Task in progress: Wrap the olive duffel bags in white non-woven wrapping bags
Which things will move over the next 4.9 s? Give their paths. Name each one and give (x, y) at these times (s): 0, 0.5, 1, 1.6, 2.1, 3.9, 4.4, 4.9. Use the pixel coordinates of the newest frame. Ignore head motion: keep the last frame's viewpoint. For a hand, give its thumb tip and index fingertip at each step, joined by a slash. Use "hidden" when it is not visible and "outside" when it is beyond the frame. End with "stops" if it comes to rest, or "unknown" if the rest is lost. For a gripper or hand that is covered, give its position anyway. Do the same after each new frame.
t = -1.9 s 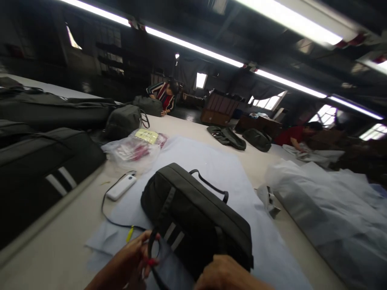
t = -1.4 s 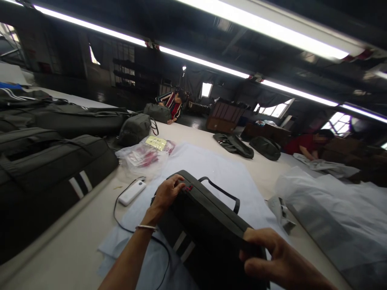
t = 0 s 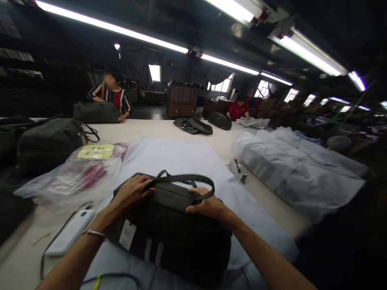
olive duffel bag with white stripes: (169, 234) (167, 204) (166, 169) (168, 177) (171, 198) (174, 197) (196, 193) (196, 193)
left hand: (154, 188)/(153, 184) (157, 161)/(150, 167) (164, 160)/(159, 165) (164, 167)/(160, 175) (167, 178)/(163, 185) (129, 191)/(134, 193) (140, 241)/(129, 230) outside/(115, 260)
right hand: (189, 208)/(191, 190) (193, 157)/(193, 158) (190, 146)/(189, 148) (190, 155)/(191, 158) (196, 164)/(196, 164) unknown

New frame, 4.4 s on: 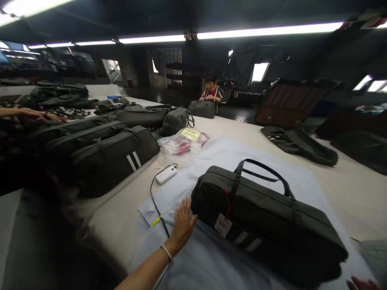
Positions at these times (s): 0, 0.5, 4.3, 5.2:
white non-woven wrapping bag: (221, 254) (221, 254) (235, 183) (233, 170)
left hand: (194, 213)/(191, 198) (169, 226)/(177, 209) (216, 152)/(215, 151) unknown

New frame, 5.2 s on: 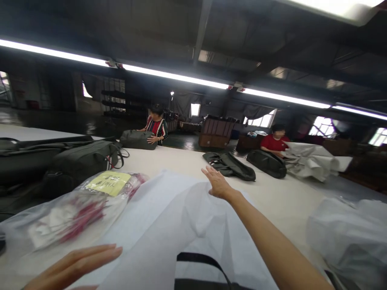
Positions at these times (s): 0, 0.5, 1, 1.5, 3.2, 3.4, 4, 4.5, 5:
white non-woven wrapping bag: (178, 230) (170, 253) outside outside outside outside outside outside outside
right hand: (215, 193)/(202, 174) (249, 196)/(242, 198) outside outside unknown

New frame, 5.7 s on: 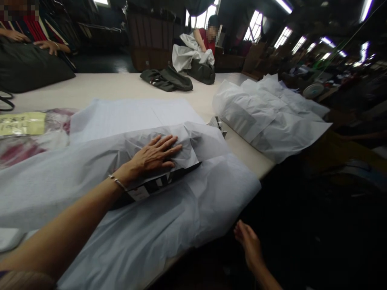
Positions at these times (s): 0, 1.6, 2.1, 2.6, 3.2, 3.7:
white non-woven wrapping bag: (145, 181) (141, 200) (135, 193) (131, 181) (121, 192) (111, 186)

